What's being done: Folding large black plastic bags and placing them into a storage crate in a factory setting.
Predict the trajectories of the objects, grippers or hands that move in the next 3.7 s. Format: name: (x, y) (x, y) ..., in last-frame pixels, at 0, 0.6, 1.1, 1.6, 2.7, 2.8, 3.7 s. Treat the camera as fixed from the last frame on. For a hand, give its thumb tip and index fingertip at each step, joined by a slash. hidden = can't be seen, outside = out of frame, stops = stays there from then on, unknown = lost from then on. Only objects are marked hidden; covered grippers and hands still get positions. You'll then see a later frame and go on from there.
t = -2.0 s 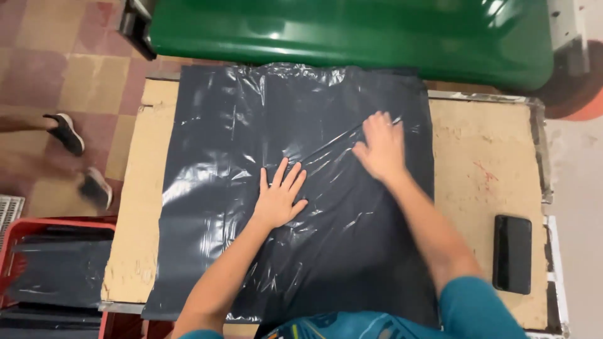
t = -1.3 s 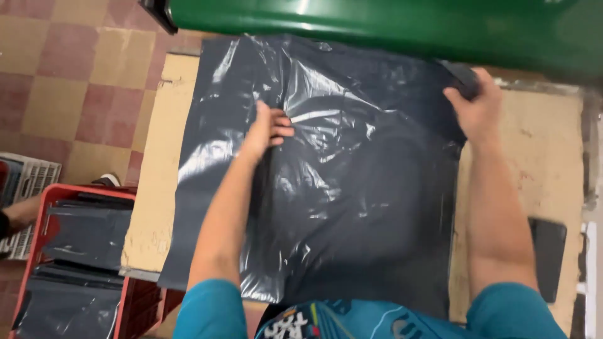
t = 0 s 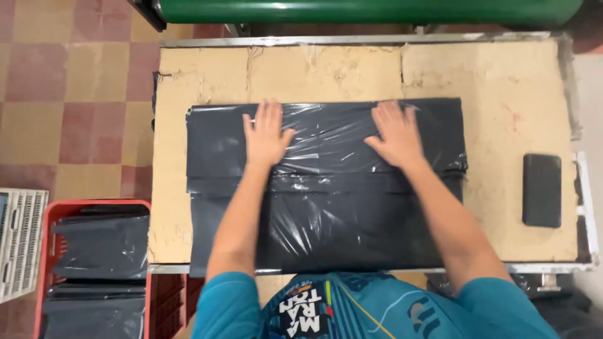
stack of black plastic bags: (326, 186) (335, 171) (337, 176) (341, 172) (341, 172) (339, 173) (387, 181)
left hand: (293, 127)/(280, 102) (213, 101)/(213, 95) (224, 216)/(232, 199) (272, 209)/(259, 190) (267, 218)/(273, 208) (266, 220)/(270, 216) (316, 177)/(312, 185)
right hand: (368, 135)/(376, 105) (455, 82)/(458, 77) (472, 198)/(466, 189) (416, 203)/(427, 176) (331, 206)/(330, 179) (305, 224)/(300, 194) (382, 229)/(376, 222)

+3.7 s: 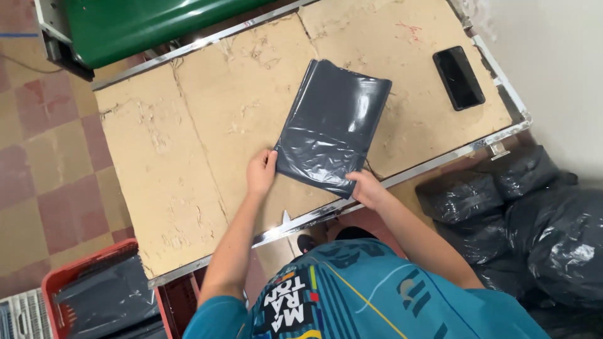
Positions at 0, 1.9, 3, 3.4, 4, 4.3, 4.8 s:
stack of black plastic bags: (333, 127) (277, 157) (49, 336) (121, 290) (101, 300) (110, 296) (108, 297)
left hand: (273, 151)/(274, 161) (262, 161)/(234, 136) outside (102, 325)/(106, 328) (101, 317)/(71, 327) (127, 287)/(116, 287) (97, 282)/(86, 279)

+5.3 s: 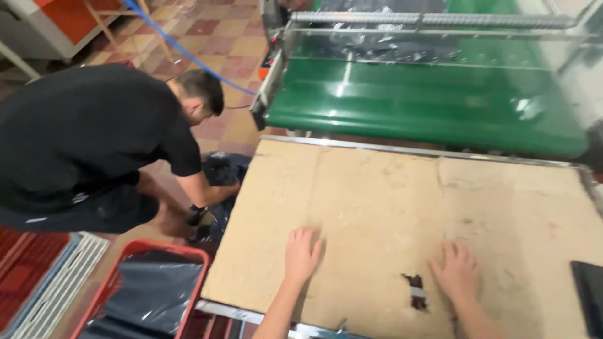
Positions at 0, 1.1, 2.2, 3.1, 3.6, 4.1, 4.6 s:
left hand: (318, 242)/(314, 232) (335, 249)/(333, 239) (325, 251)/(329, 243) (326, 251)/(329, 244) (325, 252)/(328, 244) (346, 198)/(346, 196) (356, 139)/(356, 143)

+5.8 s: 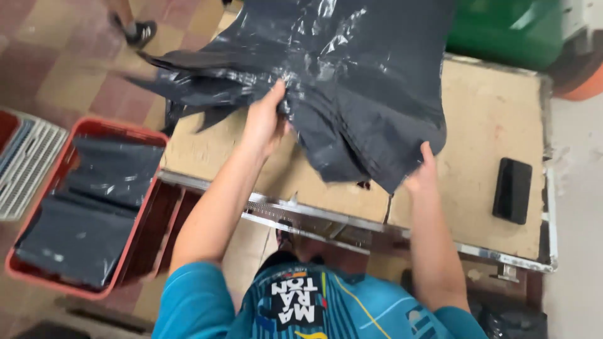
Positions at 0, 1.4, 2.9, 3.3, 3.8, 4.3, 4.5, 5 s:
stack of black plastic bags: (325, 61) (274, 146) (269, 135) (283, 141) (287, 146) (280, 132) (273, 125) (281, 127)
left hand: (287, 81)/(292, 94) (212, 117)/(203, 122) (187, 51)/(185, 49) (178, 123)/(173, 125) (214, 37)/(217, 30) (181, 29)/(173, 5) (153, 48)/(140, 18) (155, 156)/(146, 147)
right hand: (427, 141)/(412, 139) (253, 239)/(256, 216) (299, 170)/(315, 161) (334, 209)/(340, 206) (291, 183)/(299, 188) (315, 183)/(319, 180) (302, 198)/(306, 194) (302, 237)/(304, 246)

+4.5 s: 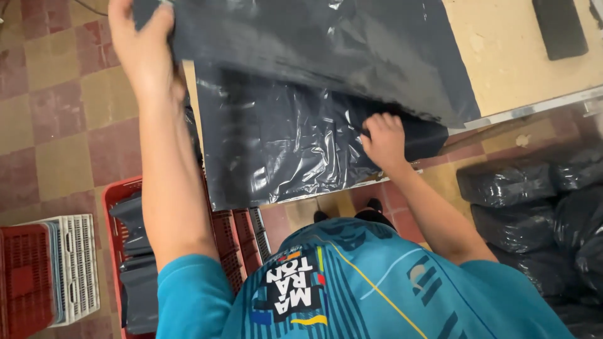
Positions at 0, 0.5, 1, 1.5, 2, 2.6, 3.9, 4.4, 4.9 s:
stack of black plastic bags: (320, 66) (308, 76) (316, 70) (316, 66) (344, 45) (340, 30) (339, 62) (328, 39) (334, 55)
left hand: (170, 43)/(139, 17) (204, 173)/(191, 170) (208, 181)/(198, 186) (213, 178)/(196, 180) (254, 153)/(238, 154) (257, 137)/(249, 141) (265, 210)/(255, 208) unknown
right hand: (364, 136)/(367, 129) (379, 173)/(385, 180) (433, 137)/(431, 141) (419, 113)/(423, 102) outside (459, 70)/(466, 63) (450, 41)/(459, 43) outside outside

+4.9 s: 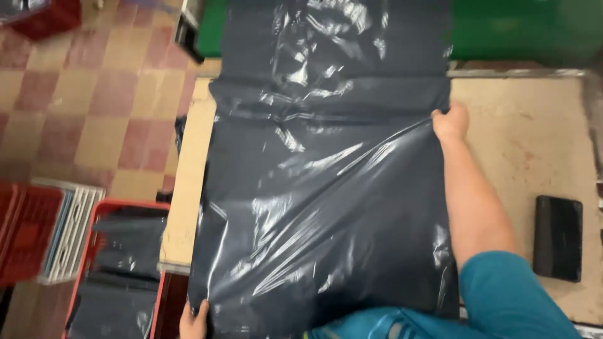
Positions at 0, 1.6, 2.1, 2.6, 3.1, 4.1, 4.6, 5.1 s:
stack of black plastic bags: (325, 160) (294, 309) (323, 163) (320, 156) (314, 174) (322, 157) (317, 184) (320, 196)
right hand: (431, 113)/(443, 108) outside (445, 126)/(461, 117) (456, 225)/(460, 240) (321, 257)/(317, 235) (408, 74)/(425, 66) (435, 160)/(428, 164) (428, 141)/(416, 136)

